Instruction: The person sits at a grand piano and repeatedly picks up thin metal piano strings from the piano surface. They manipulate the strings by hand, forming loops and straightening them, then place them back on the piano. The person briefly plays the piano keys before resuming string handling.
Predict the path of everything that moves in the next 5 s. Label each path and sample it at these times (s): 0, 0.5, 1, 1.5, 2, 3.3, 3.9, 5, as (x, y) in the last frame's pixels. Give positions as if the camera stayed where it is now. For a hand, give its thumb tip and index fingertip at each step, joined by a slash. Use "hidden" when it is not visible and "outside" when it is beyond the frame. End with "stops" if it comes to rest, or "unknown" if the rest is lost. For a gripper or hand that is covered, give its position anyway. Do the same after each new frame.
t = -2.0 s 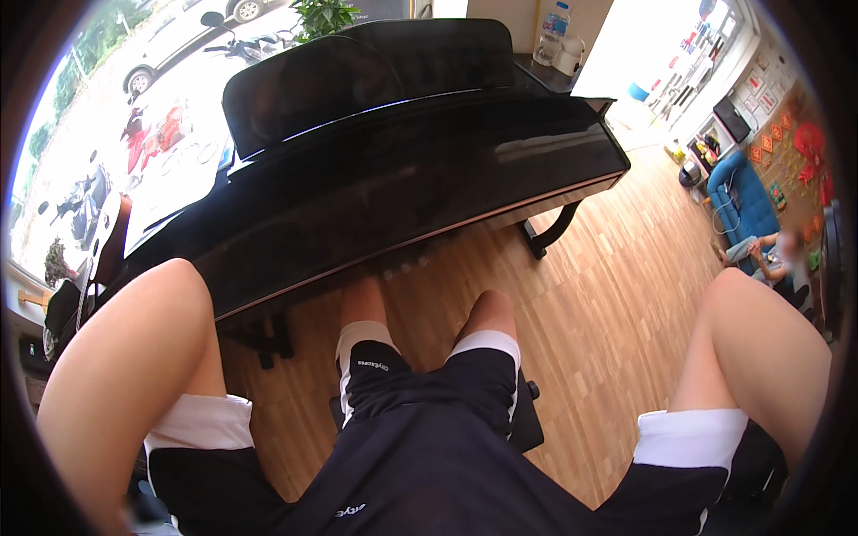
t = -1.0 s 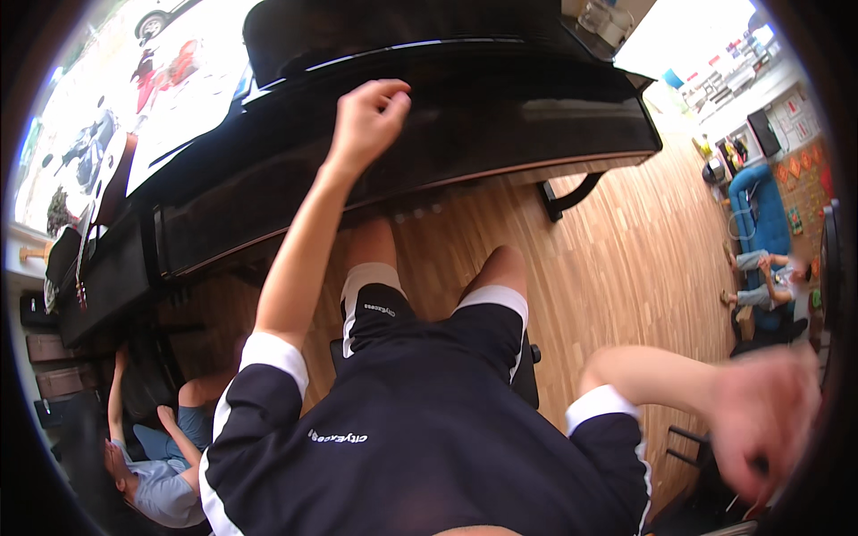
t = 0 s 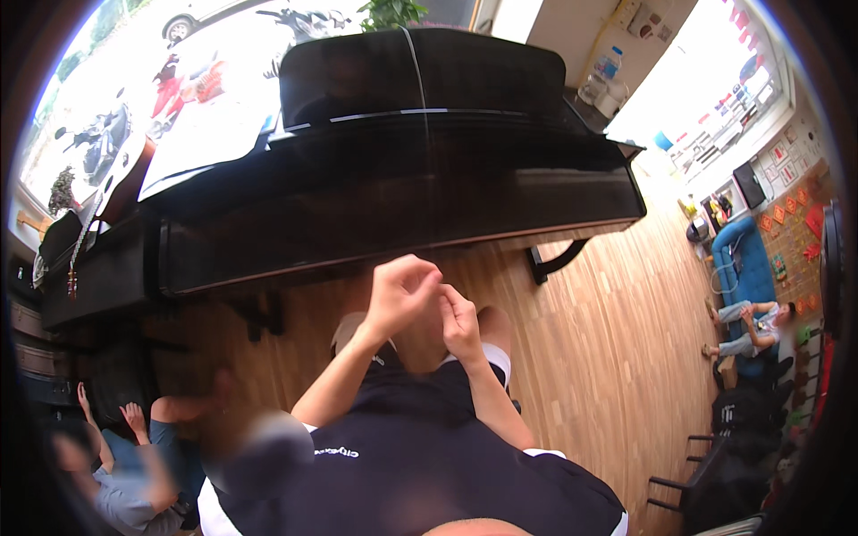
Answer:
thin metal string: (426, 127) (436, 260) (467, 280) (458, 286) (488, 316) (415, 383) (452, 370) (455, 250)
left hand: (438, 272)/(436, 271) (441, 278)/(447, 276) (465, 332)/(470, 330) (467, 316)/(464, 297) (466, 322)/(473, 313) (465, 356)/(456, 372) (439, 322)/(469, 340) (457, 290)/(471, 280)
right hand: (439, 297)/(426, 293) (446, 403)/(445, 421) (475, 329)/(467, 346) (461, 354)/(449, 377) (489, 352)/(477, 378) (485, 353)/(476, 361) (460, 379)/(449, 400) (503, 290)/(504, 320)

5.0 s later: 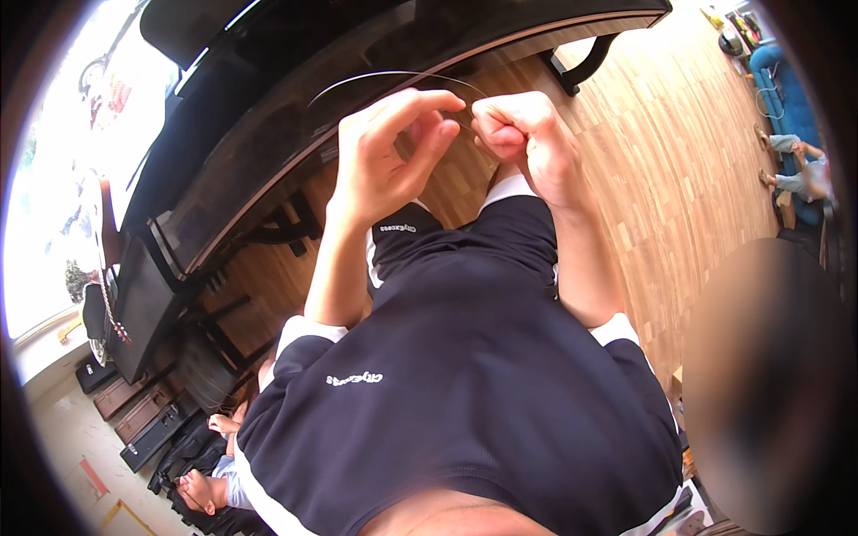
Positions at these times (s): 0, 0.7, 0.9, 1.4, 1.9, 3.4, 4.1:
thin metal string: (409, 74) (447, 74) (455, 105) (467, 117) (473, 97) (483, 91) (504, 73)
left hand: (442, 124)/(455, 105) (477, 129)/(472, 109) (445, 115)/(445, 104) (445, 113)/(446, 94) (432, 74)/(432, 84) (433, 77)/(450, 114) (479, 154)/(481, 149)
right hand: (502, 105)/(521, 147) (504, 98)/(531, 148) (493, 111)/(529, 156) (498, 106)/(538, 143) (509, 94)/(546, 134) (544, 102)/(547, 159) (474, 101)/(460, 98)

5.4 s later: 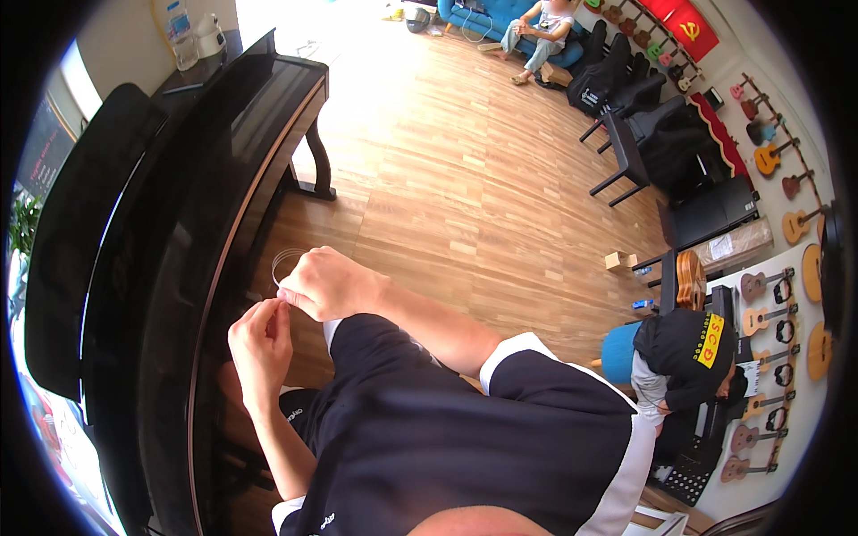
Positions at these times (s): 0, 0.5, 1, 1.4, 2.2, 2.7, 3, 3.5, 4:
thin metal string: (287, 268) (300, 275) (194, 329) (56, 269) (40, 286) (43, 286) (45, 288) (46, 290) (44, 279)
left hand: (281, 306)/(281, 306) (226, 347)/(207, 330) (226, 342)/(217, 328) (45, 296)/(42, 288) (29, 304)/(31, 292) (28, 312)/(28, 298) (29, 307)/(29, 295) (38, 288)/(40, 273) (49, 291)/(43, 280)
right hand: (283, 296)/(305, 297) (315, 296)/(347, 300) (233, 325)/(268, 321) (44, 253)/(78, 242) (31, 252)/(54, 244) (34, 249)/(55, 244) (34, 252)/(54, 247) (33, 262)/(54, 258) (36, 253)/(55, 251)

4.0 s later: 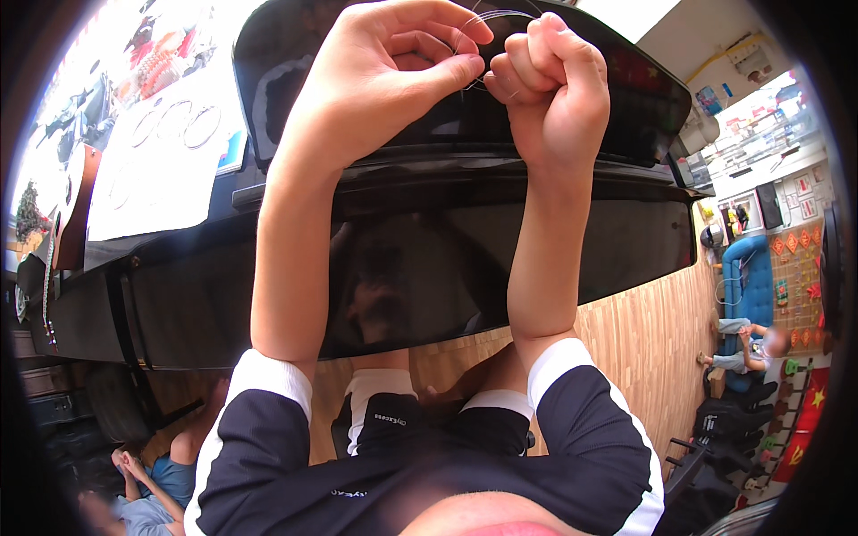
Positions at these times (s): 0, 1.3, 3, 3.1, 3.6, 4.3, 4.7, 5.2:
thin metal string: (493, 47) (494, 51) (484, 51) (479, 50) (482, 58) (476, 45) (488, 40) (499, 39)
left hand: (479, 69)/(482, 38) (432, 21)/(446, 6) (450, 25)/(453, 14) (448, 26)/(452, 15) (469, 38)/(476, 36) (444, 33)/(456, 21) (450, 49)/(452, 39) (443, 34)/(449, 40)
right hand: (552, 26)/(564, 83) (560, 19)/(561, 66) (553, 8)/(555, 64) (549, 6)/(551, 61) (545, 4)/(545, 49) (544, 9)/(544, 50) (558, 7)/(551, 50) (572, 9)/(555, 52)

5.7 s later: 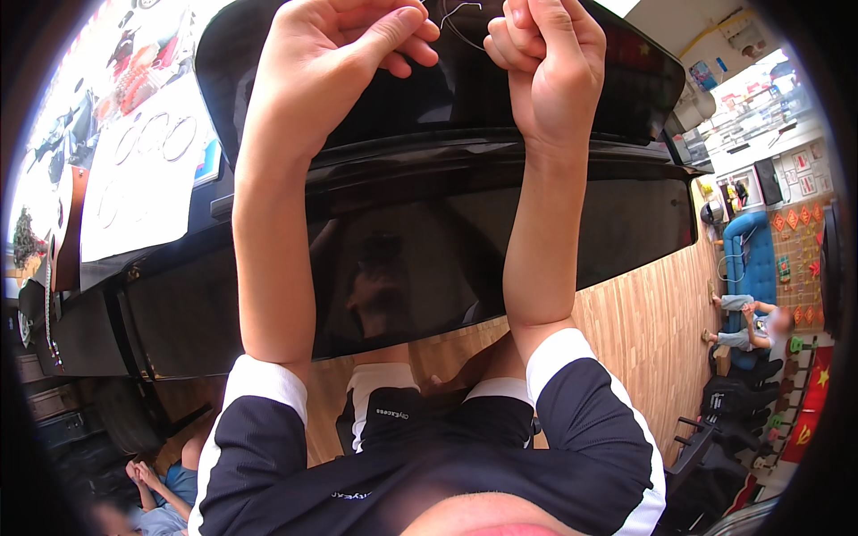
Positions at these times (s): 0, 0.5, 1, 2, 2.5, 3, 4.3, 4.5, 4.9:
thin metal string: (469, 20) (480, 19) (496, 22) (489, 22) (491, 17) (487, 22) (511, 25) (509, 25) (492, 26)
left hand: (417, 15)/(425, 17) (393, 2)/(396, 4) outside (441, 15)/(447, 9) (448, 12)/(453, 4) (463, 28)/(456, 8) (458, 46)/(465, 27) (446, 25)/(451, 7) (445, 6)/outside
right hand: outside/(528, 24) outside/(538, 26) outside/(542, 22) outside/(551, 26) outside/(559, 24) outside/(547, 17) (617, 1)/(591, 25) (615, 2)/(592, 27) outside/(563, 7)

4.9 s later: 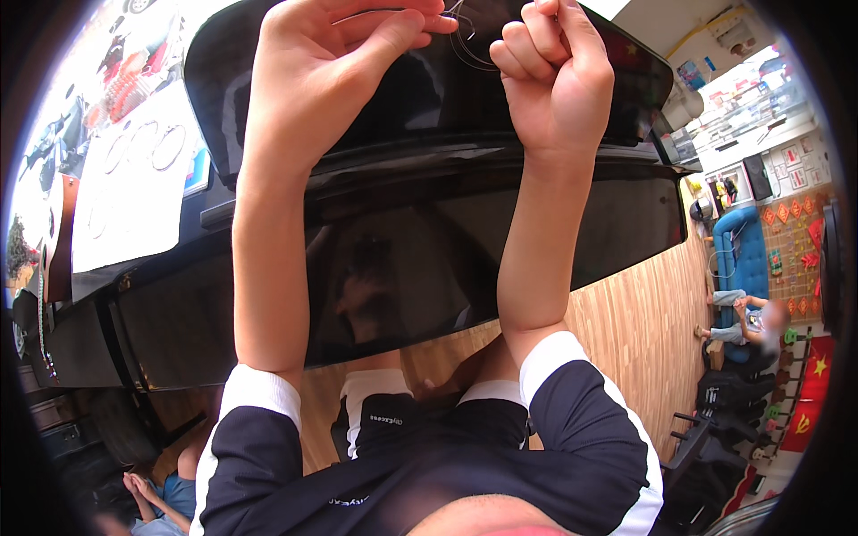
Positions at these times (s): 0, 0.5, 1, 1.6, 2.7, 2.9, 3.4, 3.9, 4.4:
thin metal string: (480, 32) (460, 16) (452, 5) (474, 22) (456, 26) (466, 29) (491, 23) (494, 36) (494, 36)
left hand: (433, 14)/outside (416, 11)/outside (404, 2)/outside (473, 33)/outside (432, 6)/(437, 10) (455, 19)/(443, 15) (452, 35)/(449, 16) (447, 41)/(453, 18) (483, 28)/(480, 4)
right hand: outside/(551, 12) outside/(510, 7) outside outside (499, 3)/(467, 6) outside/(480, 3) outside (534, 1)/outside (521, 3)/outside

